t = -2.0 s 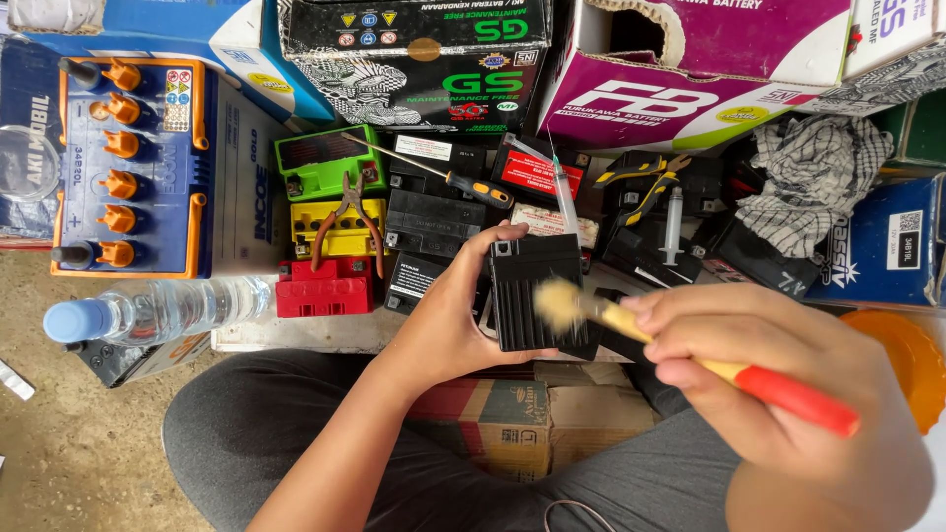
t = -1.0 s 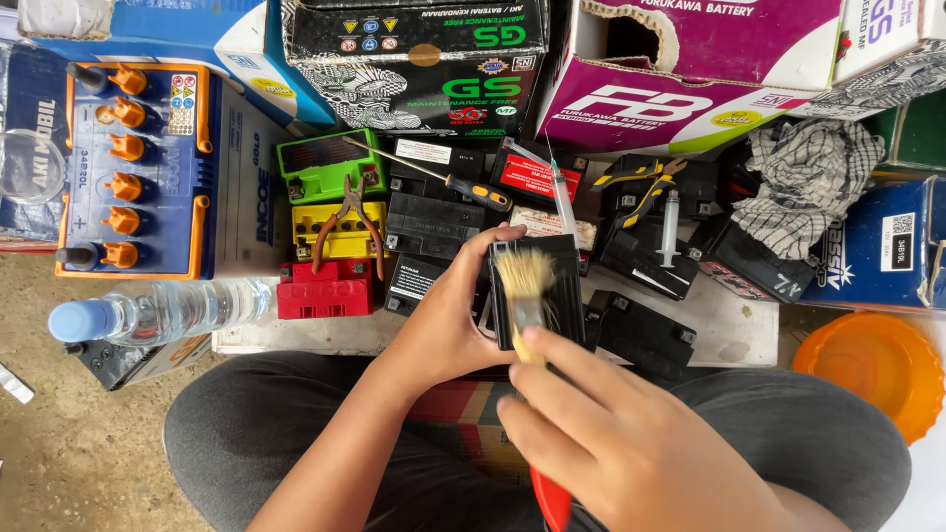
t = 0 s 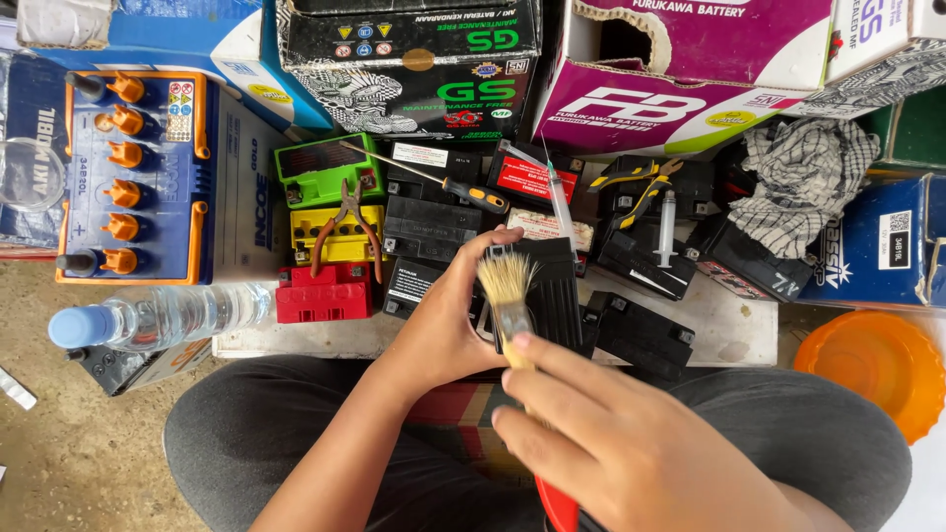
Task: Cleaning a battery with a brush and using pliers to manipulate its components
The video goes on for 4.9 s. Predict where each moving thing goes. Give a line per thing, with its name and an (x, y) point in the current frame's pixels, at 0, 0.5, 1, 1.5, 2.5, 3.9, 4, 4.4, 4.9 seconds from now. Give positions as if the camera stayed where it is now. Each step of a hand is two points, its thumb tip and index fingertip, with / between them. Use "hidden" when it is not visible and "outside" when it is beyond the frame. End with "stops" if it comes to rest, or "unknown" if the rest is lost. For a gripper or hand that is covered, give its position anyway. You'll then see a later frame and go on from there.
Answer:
paintbrush with red-tipped wooden handle: (526, 372) (523, 369) (518, 388) (524, 403) (529, 408) (667, 353) (662, 302) (656, 330) (678, 325)
right hand: (534, 440)/(512, 420) (530, 435)/(510, 414) (512, 468)/(502, 438) (517, 488)/(505, 451) (530, 488)/(515, 454) (665, 360)/(641, 360) (660, 303)/(634, 293) (653, 338)/(632, 335) (680, 322)/(649, 336)

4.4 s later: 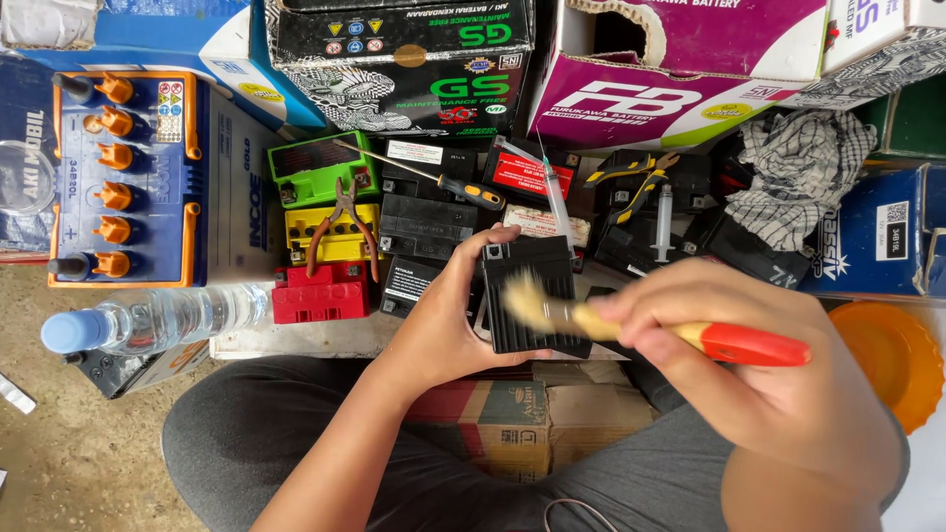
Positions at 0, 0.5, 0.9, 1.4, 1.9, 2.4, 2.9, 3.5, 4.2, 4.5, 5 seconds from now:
small black battery with white QR label: (532, 294) (530, 294) (554, 310) (563, 304) (567, 303) (567, 305) (558, 313) stops
paintbrush with red-tipped wooden handle: (650, 327) (673, 321) (767, 229) (604, 218) (604, 215) (669, 218) (744, 291) (767, 322) (730, 364) (716, 323) (658, 287)
left hand: (544, 358)/(507, 234) (530, 358)/(504, 239) (549, 349)/(545, 301) (559, 333)/(594, 327) (546, 344)/(601, 328) (542, 367)/(511, 215) (546, 356)/(516, 263) (549, 362)/(531, 261) (543, 358)/(526, 268) stops
right hand: (648, 335)/(627, 332) (675, 319)/(644, 333) (862, 218)/(813, 215) (623, 224)/(602, 218) (633, 210)/(611, 209) (709, 200)/(688, 194) (766, 260)/(730, 274) (782, 295)/(745, 307) (727, 353)/(700, 347) (731, 296)/(706, 306) (670, 265)/(643, 272)

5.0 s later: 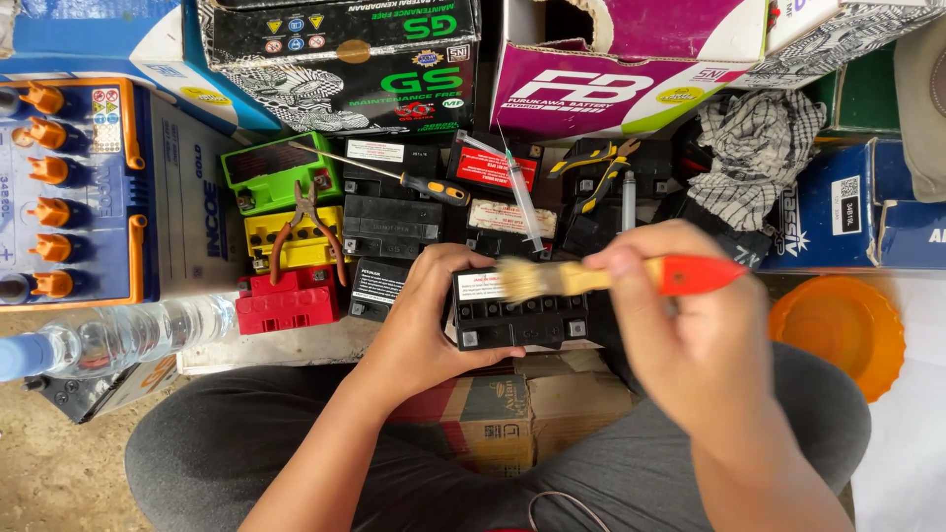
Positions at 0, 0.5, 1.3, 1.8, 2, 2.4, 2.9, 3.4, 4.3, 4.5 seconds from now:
paintbrush with red-tipped wooden handle: (615, 276) (577, 282) (622, 270) (713, 266) (623, 278) (809, 201) (610, 276) (734, 284) (631, 327) (587, 327)
right hand: (624, 255)/(601, 262) (585, 268)/(555, 266) (629, 248)/(608, 255) (739, 241)/(717, 250) (638, 259)/(619, 265) (901, 163)/(854, 178) (613, 254)/(584, 262) (750, 261)/(722, 275) (617, 332)/(609, 329) (578, 338)/(566, 334)

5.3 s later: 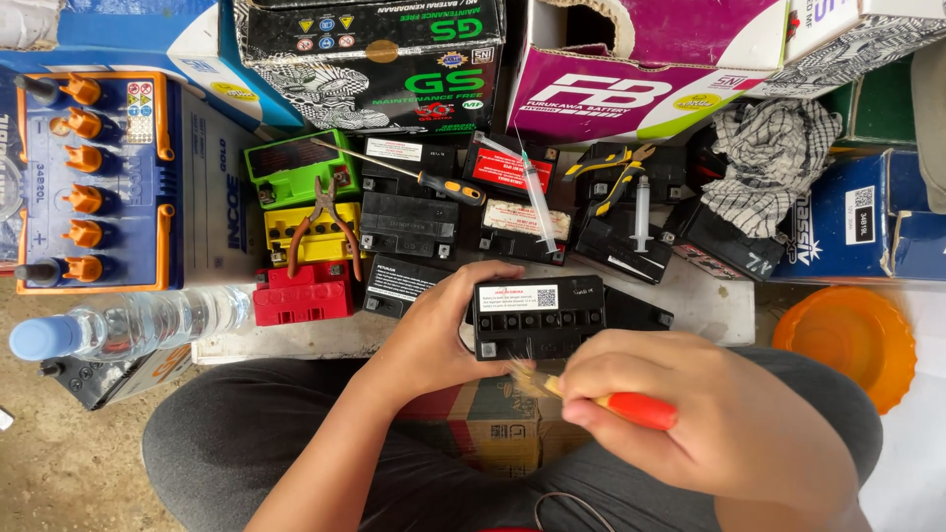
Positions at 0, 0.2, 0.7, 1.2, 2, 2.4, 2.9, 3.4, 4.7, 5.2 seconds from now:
paintbrush with red-tipped wooden handle: (588, 395) (583, 373) (674, 297) (469, 328) (408, 255) (407, 258) (411, 244) (406, 252) stops
yellow and black pliers: (615, 168) (615, 168) (615, 168) (615, 168) (615, 168) (615, 168) (617, 167) (630, 151) (557, 318) (564, 308)
left hand: (527, 370)/(516, 272) (518, 374)/(515, 271) (487, 395)/(461, 228) (449, 332)/(491, 304) (415, 277)/(391, 228) (420, 277)/(395, 230) (447, 267)/(451, 235) (453, 266)/(459, 240) (548, 306)/(507, 153) (471, 377)/(455, 220)
right hand: (574, 414)/(570, 407) (582, 394)/(568, 388) (676, 296)/(656, 295) (459, 375)/(411, 367) (693, 237)/(711, 171) (671, 220)/(669, 195) (614, 217)/(600, 202) (627, 198)/(624, 184) (570, 385)/(592, 202) (586, 369)/(570, 240)

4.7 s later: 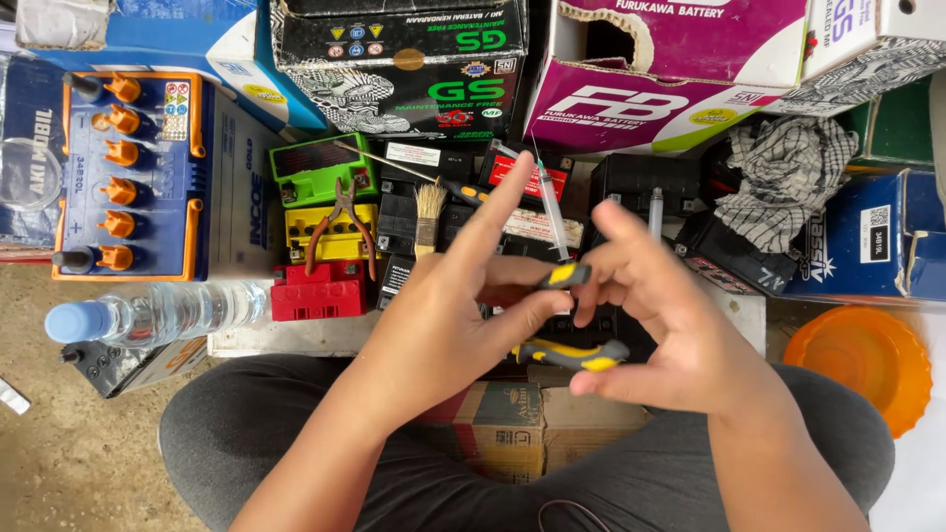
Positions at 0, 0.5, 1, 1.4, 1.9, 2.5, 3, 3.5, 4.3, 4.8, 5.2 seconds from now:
small black battery with white QR label: (550, 325) (550, 325) (542, 325) (545, 328) (545, 328) (542, 325) (541, 327) (541, 325) (537, 324) stops
yellow and black pliers: (569, 318) (575, 309) (547, 311) (525, 326) (514, 327) (522, 301) (509, 334) (526, 317) (523, 315) (520, 317) (528, 320)
left hand: (560, 308)/(526, 159) (482, 374)/(473, 222) (512, 379)/(516, 261) (511, 377)/(515, 260) (510, 376)/(512, 259) (509, 378)/(509, 255) (507, 376)/(510, 256) (510, 378)/(510, 255) (510, 378)/(508, 254) (510, 378)/(510, 256) (503, 402)/(504, 257)
right hand: (578, 387)/(605, 210) (595, 371)/(582, 246) (562, 378)/(557, 249) (539, 387)/(533, 265) (541, 392)/(531, 279) (553, 347)/(548, 234) (537, 395)/(521, 298) (557, 378)/(559, 274) (550, 371)/(552, 253) (547, 380)/(556, 274) (554, 390)/(568, 281)

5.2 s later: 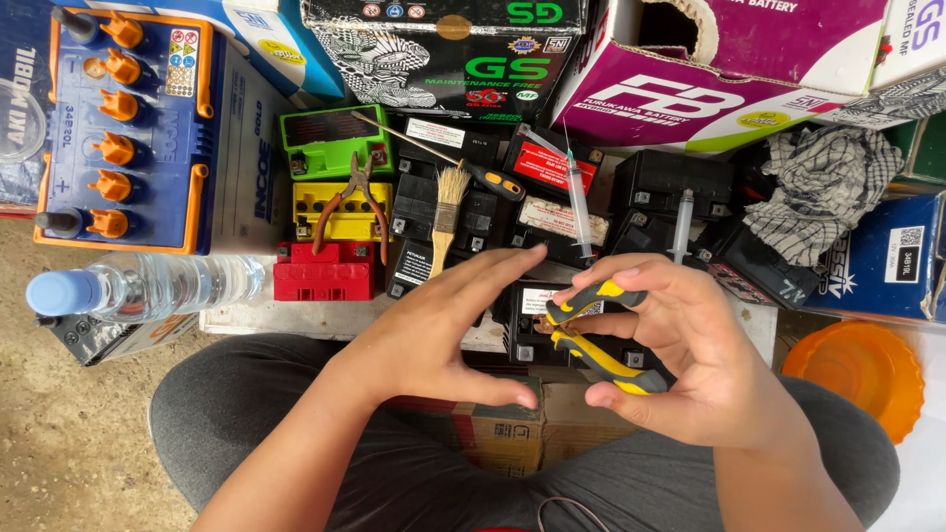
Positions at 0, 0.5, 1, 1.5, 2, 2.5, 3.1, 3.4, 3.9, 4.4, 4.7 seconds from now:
yellow and black pliers: (590, 330) (580, 329) (583, 324) (595, 314) (603, 300) (607, 293) (609, 291) (610, 292) stops
left hand: (530, 406)/(540, 252) (516, 342)/(526, 323) (516, 337)/(526, 325) (517, 337)/(523, 323) (476, 284)/(478, 276) (405, 210)/(406, 207) (407, 206)/(413, 196) (405, 200)/(414, 186) (409, 204)/(418, 179) (459, 257)/(443, 200) (441, 251)/(425, 188)
right hand: (592, 399)/(624, 286) (580, 397)/(610, 290) (582, 397)/(621, 281) (604, 381)/(642, 265) (616, 358)/(664, 244) (615, 345)/(672, 238) (615, 344)/(675, 237) (615, 344)/(675, 237) (633, 350)/(677, 227) (630, 344)/(671, 226) (631, 344)/(667, 226)

